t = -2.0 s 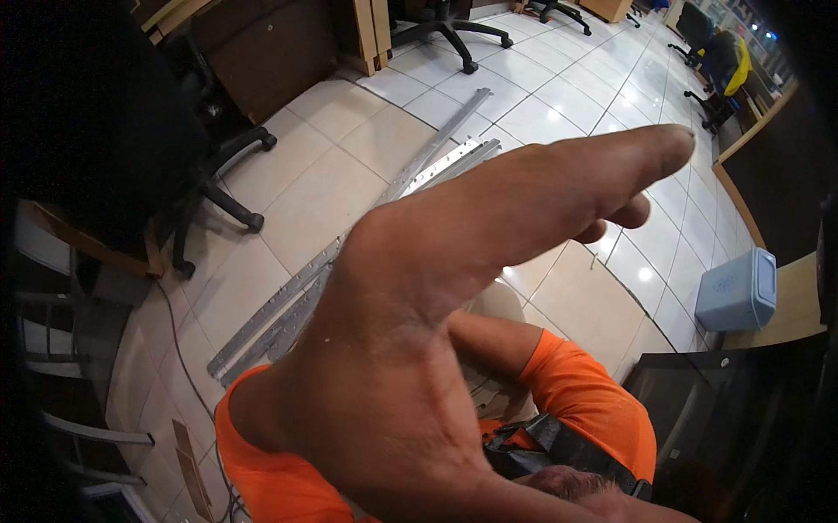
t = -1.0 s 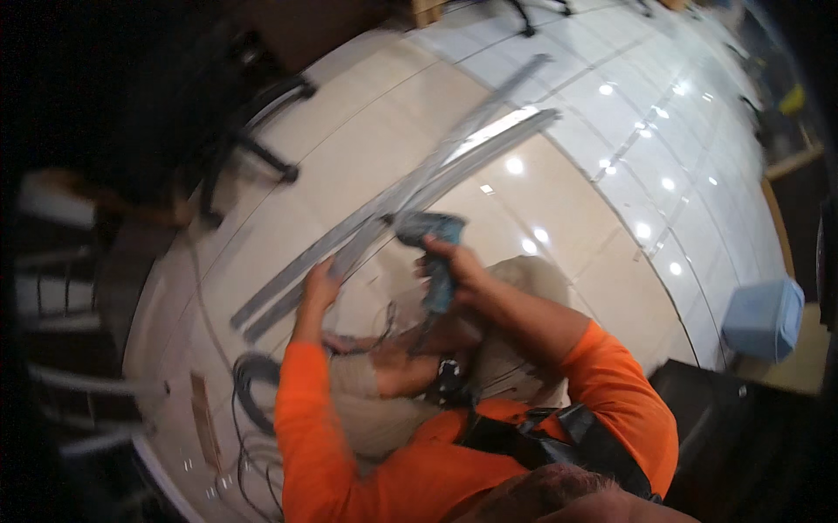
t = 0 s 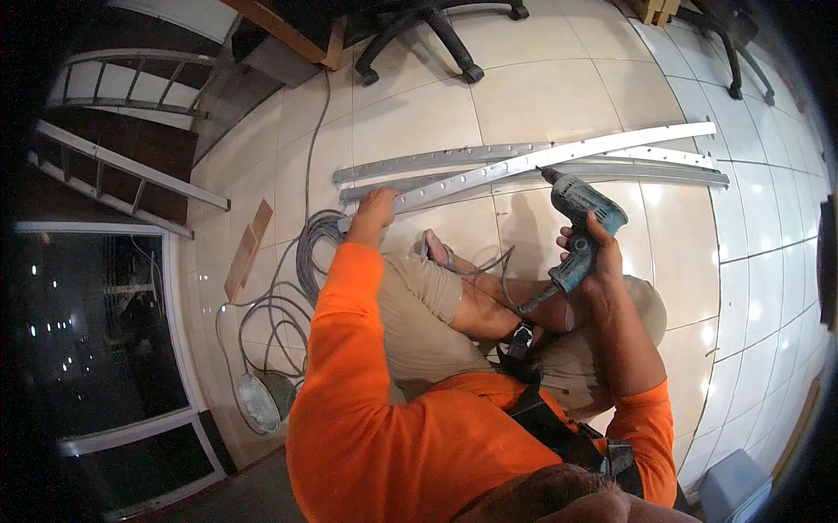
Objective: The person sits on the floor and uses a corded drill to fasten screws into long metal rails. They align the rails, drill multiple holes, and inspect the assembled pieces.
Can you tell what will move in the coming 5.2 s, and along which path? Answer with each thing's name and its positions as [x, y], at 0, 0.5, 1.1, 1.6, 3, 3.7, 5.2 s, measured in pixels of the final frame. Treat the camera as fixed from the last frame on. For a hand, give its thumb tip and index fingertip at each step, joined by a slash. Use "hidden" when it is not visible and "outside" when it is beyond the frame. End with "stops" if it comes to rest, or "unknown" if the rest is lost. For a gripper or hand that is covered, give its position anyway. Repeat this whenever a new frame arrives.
teal corded drill: [585, 220] [584, 221] [574, 221] [560, 226] [539, 250] stops
long silver metal rail: [495, 171] [500, 169] [469, 182] [476, 185] [478, 203] stops
left hand: [386, 215]/[395, 192] [488, 189]/[482, 160] [417, 206]/[426, 188] [489, 203]/[477, 169] [492, 214]/[482, 195] stops
right hand: [589, 211]/[572, 217] [587, 213]/[571, 220] [569, 220]/[563, 227] [552, 234]/[557, 236] [532, 270]/[540, 262] stops

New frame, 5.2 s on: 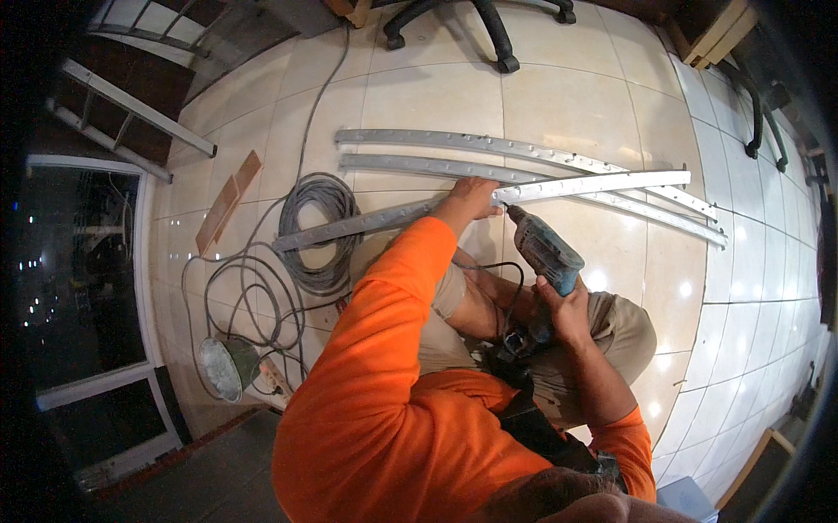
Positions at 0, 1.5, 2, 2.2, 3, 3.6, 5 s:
teal corded drill: [550, 259] [558, 256] [567, 255] [570, 253] [568, 253] [572, 253] [562, 252]
left hand: [500, 212]/[493, 190] [507, 209]/[508, 182] [500, 203]/[497, 193] [501, 196]/[497, 190] [493, 190]/[487, 190] [507, 228]/[501, 208] [504, 213]/[487, 195]
right hand: [539, 278]/[548, 268] [550, 275]/[556, 269] [559, 265]/[561, 261] [562, 263]/[563, 261] [561, 262]/[560, 259] [565, 261]/[564, 259] [552, 271]/[558, 264]

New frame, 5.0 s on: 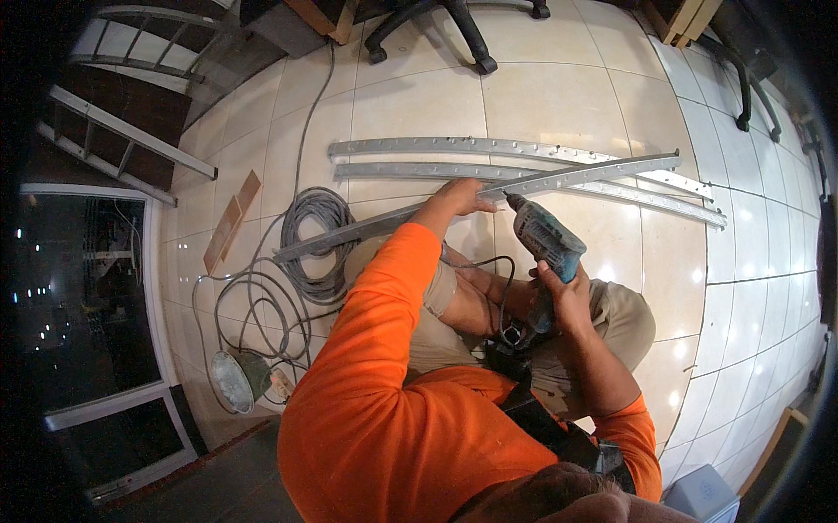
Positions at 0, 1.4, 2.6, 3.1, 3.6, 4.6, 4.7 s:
teal corded drill: [550, 243] [547, 243] [548, 246] [542, 247] [574, 240] [583, 237] [581, 236]
long silver metal rail: [471, 195] [474, 194] [473, 195] [475, 194] [476, 189] [454, 181] [452, 183]
left hand: [494, 212]/[478, 196] [500, 208]/[487, 191] [499, 207]/[485, 190] [499, 211]/[487, 190] [487, 200]/[480, 183] [470, 186]/[471, 169] [457, 183]/[466, 168]
right hand: [541, 262]/[548, 256] [533, 268]/[545, 255] [533, 270]/[542, 266] [530, 269]/[540, 266] [569, 249]/[564, 252] [575, 242]/[571, 246] [574, 242]/[571, 246]

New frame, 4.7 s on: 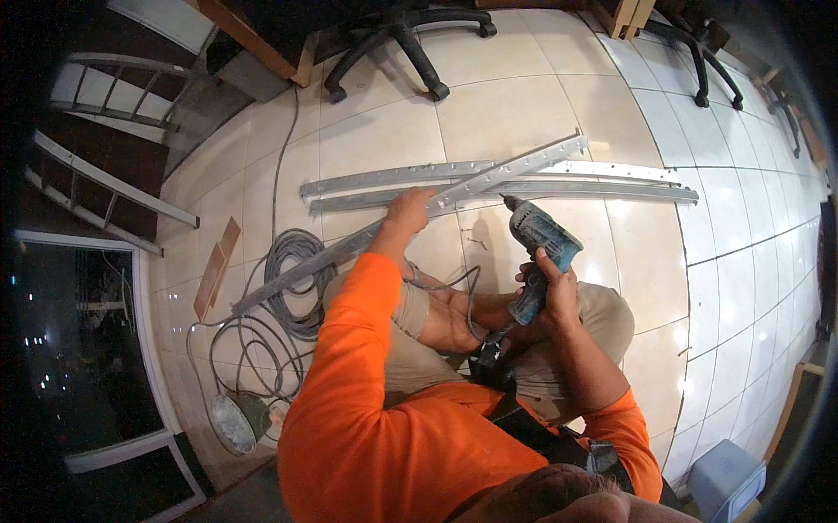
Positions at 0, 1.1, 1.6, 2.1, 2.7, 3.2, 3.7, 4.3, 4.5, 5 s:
teal corded drill: [545, 242] [520, 250] stops
long silver metal rail: [419, 209] [410, 223] [407, 228] stops
left hand: [424, 209]/[431, 194] [459, 212]/[442, 207] [461, 218]/[446, 208] [462, 218]/[448, 208] stops
right hand: [538, 248]/[537, 253] [509, 272]/[517, 267] [508, 272]/[516, 264] [509, 272]/[516, 266] [510, 271]/[517, 266] [508, 272]/[517, 267] [508, 272]/[516, 267] [506, 278]/[516, 270] stops

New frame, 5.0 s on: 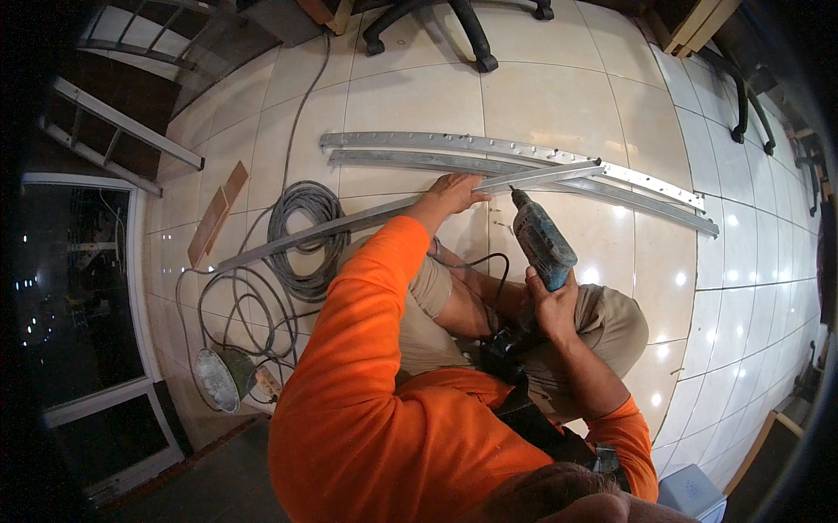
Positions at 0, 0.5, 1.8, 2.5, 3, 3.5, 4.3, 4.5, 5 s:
teal corded drill: [545, 245] [546, 246] [555, 250] [561, 247] [570, 246] stops
long silver metal rail: [424, 199] [424, 198] [423, 191] [430, 190] [431, 190] [431, 190] [434, 178] [437, 175] [414, 193]
left hand: [490, 198]/[479, 181] [489, 196]/[475, 183] [495, 181]/[491, 165] [510, 173]/[507, 166] [516, 188]/[511, 180] [500, 221]/[500, 215] [457, 176]/[461, 150] [460, 176]/[468, 146] [485, 185]/[493, 177]
right hand: [529, 271]/[542, 257] [530, 273]/[542, 260] [546, 260]/[547, 259] [554, 255]/[552, 256] [562, 249]/[560, 251] [562, 248]/[557, 250] [567, 243]/[563, 244] stops

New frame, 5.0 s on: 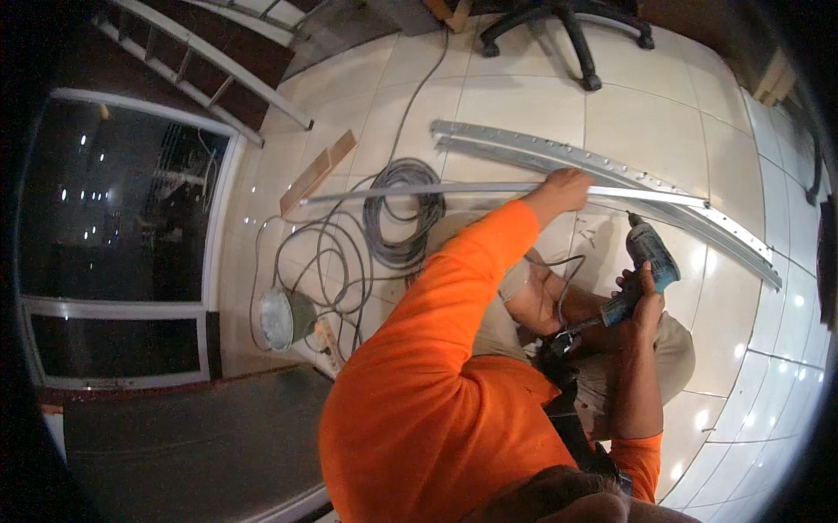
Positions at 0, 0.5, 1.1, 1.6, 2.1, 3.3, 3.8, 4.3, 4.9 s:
teal corded drill: [648, 264] [650, 255] [679, 262] [691, 250] [677, 240] [694, 250] stops
long silver metal rail: [513, 187] [531, 176] [524, 170] [519, 171] [525, 176] [543, 206] [541, 213] stops
left hand: [578, 196]/[586, 190] [583, 198]/[589, 196] [534, 179]/[549, 163] [538, 180]/[558, 167] [535, 186]/[548, 164] [546, 220]/[558, 196] [550, 224]/[564, 202] stops
right hand: [647, 262]/[638, 265] [636, 260]/[638, 264] [666, 256]/[672, 264] [669, 240]/[705, 263] [652, 235]/[677, 237] [696, 243]/[681, 219] [712, 253]/[695, 228] [711, 250]/[694, 228] [697, 249]/[688, 233]

